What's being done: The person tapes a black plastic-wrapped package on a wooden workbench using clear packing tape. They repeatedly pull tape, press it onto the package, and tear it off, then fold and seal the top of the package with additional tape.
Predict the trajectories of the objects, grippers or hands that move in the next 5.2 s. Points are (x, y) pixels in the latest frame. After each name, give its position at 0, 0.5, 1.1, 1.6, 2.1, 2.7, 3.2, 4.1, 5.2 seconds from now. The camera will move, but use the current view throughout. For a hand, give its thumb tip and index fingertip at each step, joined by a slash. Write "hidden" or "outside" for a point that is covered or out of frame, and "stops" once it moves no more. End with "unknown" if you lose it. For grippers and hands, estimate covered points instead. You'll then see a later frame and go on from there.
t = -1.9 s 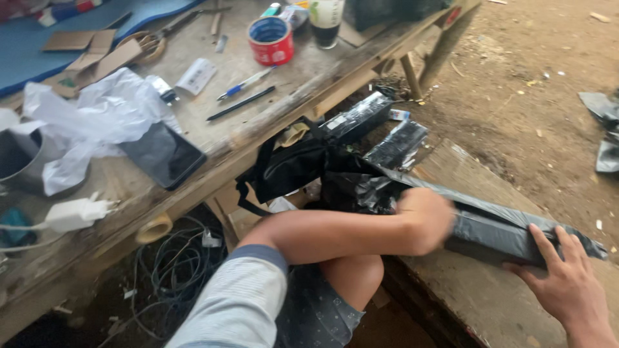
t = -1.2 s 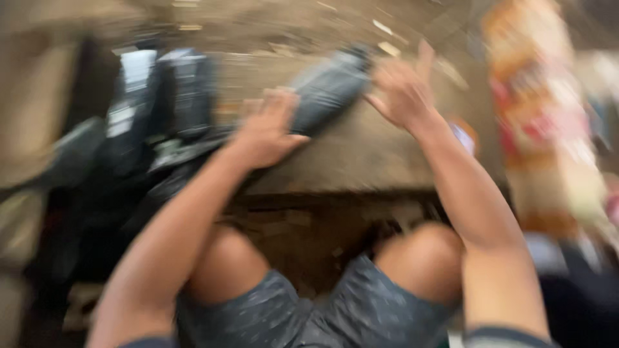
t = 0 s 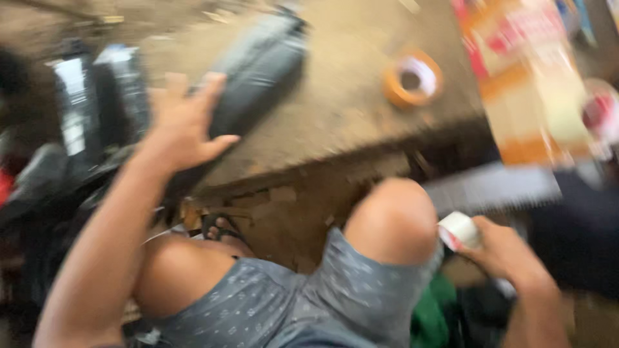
long black plastic-wrapped package: (218, 116) (206, 132) (203, 131) (197, 134) (198, 130) (126, 143) stops
clear tape roll with red core: (458, 232) outside (216, 67) (232, 63) (237, 63) (230, 100) (225, 131) (218, 114) (230, 124)
left hand: (231, 141)/(216, 79) (273, 137)/(264, 79) (253, 138)/(258, 109) (186, 62)/(174, 32) (242, 117)/(211, 65) (210, 111)/(184, 46) (219, 126)/(198, 61) (203, 136)/(220, 80) (239, 137)/(231, 104)
right hand: (456, 248)/(469, 227) (209, 6)/outside (240, 92)/(240, 61) (242, 81)/(243, 51) outside/(238, 42) (257, 130)/(231, 87) (264, 152)/(242, 91) (257, 134)/(243, 100) (249, 165)/(240, 114)

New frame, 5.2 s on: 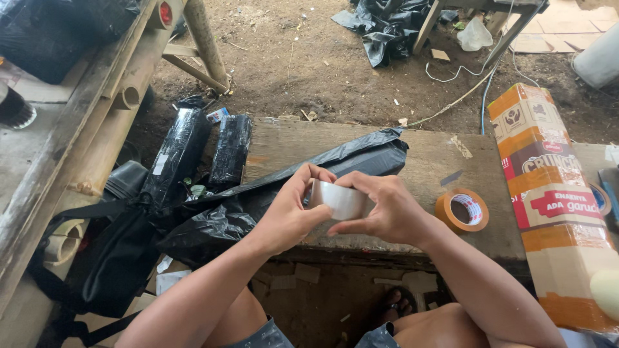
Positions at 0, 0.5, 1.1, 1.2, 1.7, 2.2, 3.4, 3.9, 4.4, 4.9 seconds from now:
clear tape roll with red core: (338, 200) (342, 198) (337, 201) (338, 199) (324, 201) (343, 211) (346, 223) (336, 197) (332, 202) (337, 203)
left hand: (328, 210)/(329, 184) (323, 210)/(331, 184) (345, 222)/(347, 183) (341, 211)/(344, 177) (325, 214)/(326, 188) (325, 205)/(331, 202) (325, 208)/(345, 205) (302, 180)/(319, 158) (328, 200)/(336, 173) (316, 186)/(336, 165)
right hand: (331, 235)/(334, 194) (341, 228)/(340, 191) (360, 209)/(338, 206) (359, 206)/(335, 201) (337, 203)/(326, 206) (351, 169)/(350, 194) (365, 171)/(346, 203) (356, 231)/(329, 180) (333, 226)/(321, 194) (335, 244)/(320, 194)

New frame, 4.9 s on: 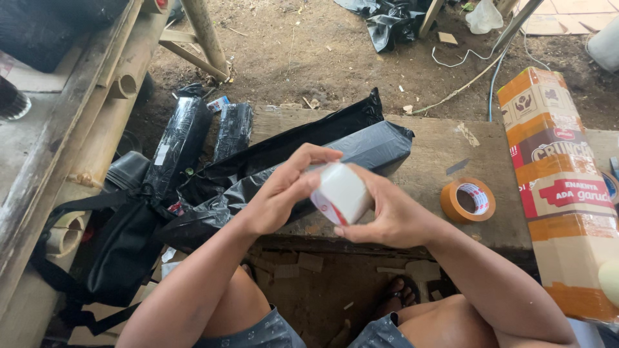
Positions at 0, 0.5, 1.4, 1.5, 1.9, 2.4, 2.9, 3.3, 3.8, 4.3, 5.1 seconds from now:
clear tape roll with red core: (340, 194) (352, 216) (365, 213) (364, 222) (348, 199) (354, 176) (326, 177) (348, 149) (401, 204) (388, 215) (385, 214)
left hand: (319, 177)/(340, 155) (327, 214)/(338, 204) (346, 213)/(359, 198) (348, 216)/(358, 204) (323, 169)/(321, 174) (317, 173)/(313, 166) (298, 114)/(293, 116) (305, 106)/(301, 108) (335, 290)/(362, 273) outside/(333, 342) (261, 163)/(261, 150)
right hand: (339, 236)/(324, 184) (355, 239)/(342, 216) (365, 153)/(354, 188) (362, 159)/(350, 197) (376, 140)/(353, 153) (339, 202)/(344, 197) (325, 194)/(325, 179) (342, 146)/(337, 140) (429, 223)/(417, 217) (414, 225)/(404, 221) (352, 107)/(329, 94)

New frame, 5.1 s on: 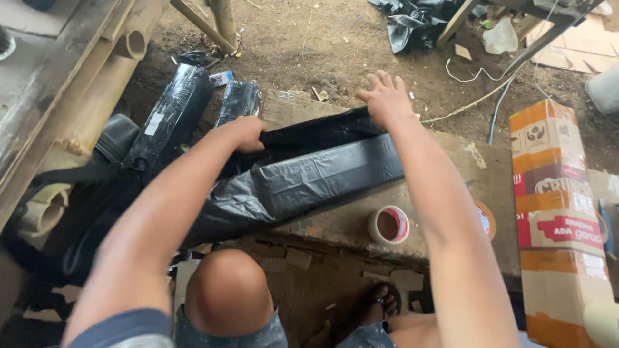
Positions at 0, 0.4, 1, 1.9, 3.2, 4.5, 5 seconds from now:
long black plastic-wrapped package: (300, 182) (295, 187) (301, 192) (297, 187) (276, 172) (285, 182) (287, 183)
left hand: (264, 151)/(265, 136) (224, 165)/(234, 146) (210, 190)/(219, 187) (334, 212)/(327, 148) (326, 186)/(320, 150) (306, 202)/(293, 153) (334, 204)/(334, 142)
right hand: (372, 109)/(349, 90) (399, 117)/(390, 115) (416, 147)/(405, 141) (386, 205)/(381, 136) (327, 137)/(328, 135) (345, 193)/(336, 144) (344, 194)/(333, 145)

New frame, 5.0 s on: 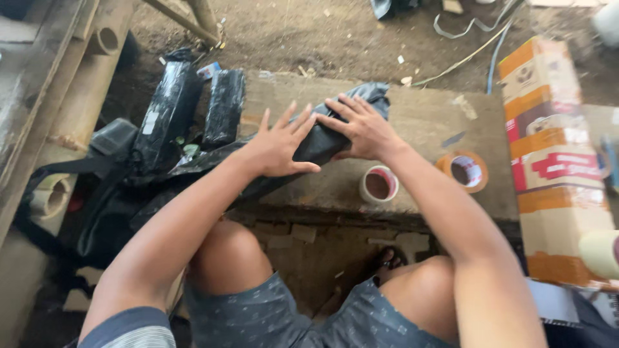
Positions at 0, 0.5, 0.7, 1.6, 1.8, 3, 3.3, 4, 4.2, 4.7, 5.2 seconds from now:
long black plastic-wrapped package: (273, 157) (270, 154) (268, 155) (269, 158) (269, 159) (270, 159) (271, 156) (269, 156) (270, 155) (272, 159) (283, 164)
clear tape roll with red core: (379, 185) (379, 185) (378, 185) (369, 175) (376, 171) (292, 111) (292, 112) (290, 113) (290, 112) (296, 119) (307, 129)
left hand: (320, 171)/(313, 112) (316, 159)/(311, 117) (318, 160)/(312, 117) (320, 162)/(317, 128) (321, 163)/(314, 128) (303, 190)/(308, 183) (293, 175)/(300, 164) (298, 175)/(313, 169) (306, 172)/(312, 164) (281, 83)/(279, 83) (293, 95)/(293, 99)
right hand: (333, 162)/(313, 115) (401, 145)/(407, 123) (393, 189)/(380, 183) (386, 192)/(375, 192) (399, 186)/(385, 186) (303, 132)/(304, 115) (300, 135)/(302, 115) (294, 153)/(292, 112) (294, 157)/(293, 114) (300, 138)/(301, 116) (317, 134)/(316, 129)

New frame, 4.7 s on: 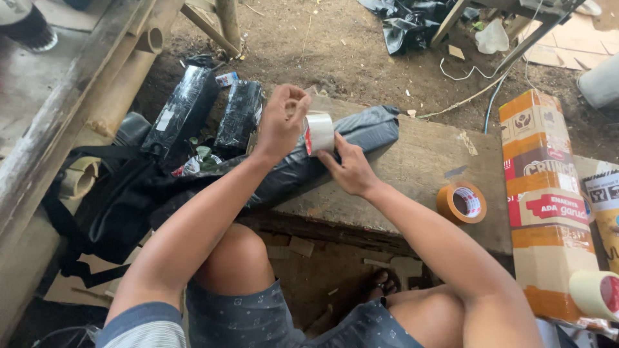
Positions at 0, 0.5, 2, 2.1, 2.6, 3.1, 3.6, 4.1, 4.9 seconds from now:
clear tape roll with red core: (318, 133) (329, 145) (339, 176) (339, 176) (341, 183) (341, 184) (341, 184) (335, 180) (335, 183)
left hand: (307, 99)/(305, 98) (312, 112)/(311, 115) (322, 138)/(313, 141) (322, 138)/(314, 141) (325, 135)/(314, 139) (318, 138)/(299, 134) (312, 140)/(301, 126) (302, 138)/(303, 126) (310, 175)/(297, 149)
right hand: (318, 152)/(320, 132) (335, 150)/(333, 146) (338, 177)/(333, 168) (340, 175)/(333, 167) (343, 177)/(335, 173) (343, 176)/(338, 177) (346, 173)/(337, 177) (340, 168)/(332, 172) (337, 172)/(331, 179)

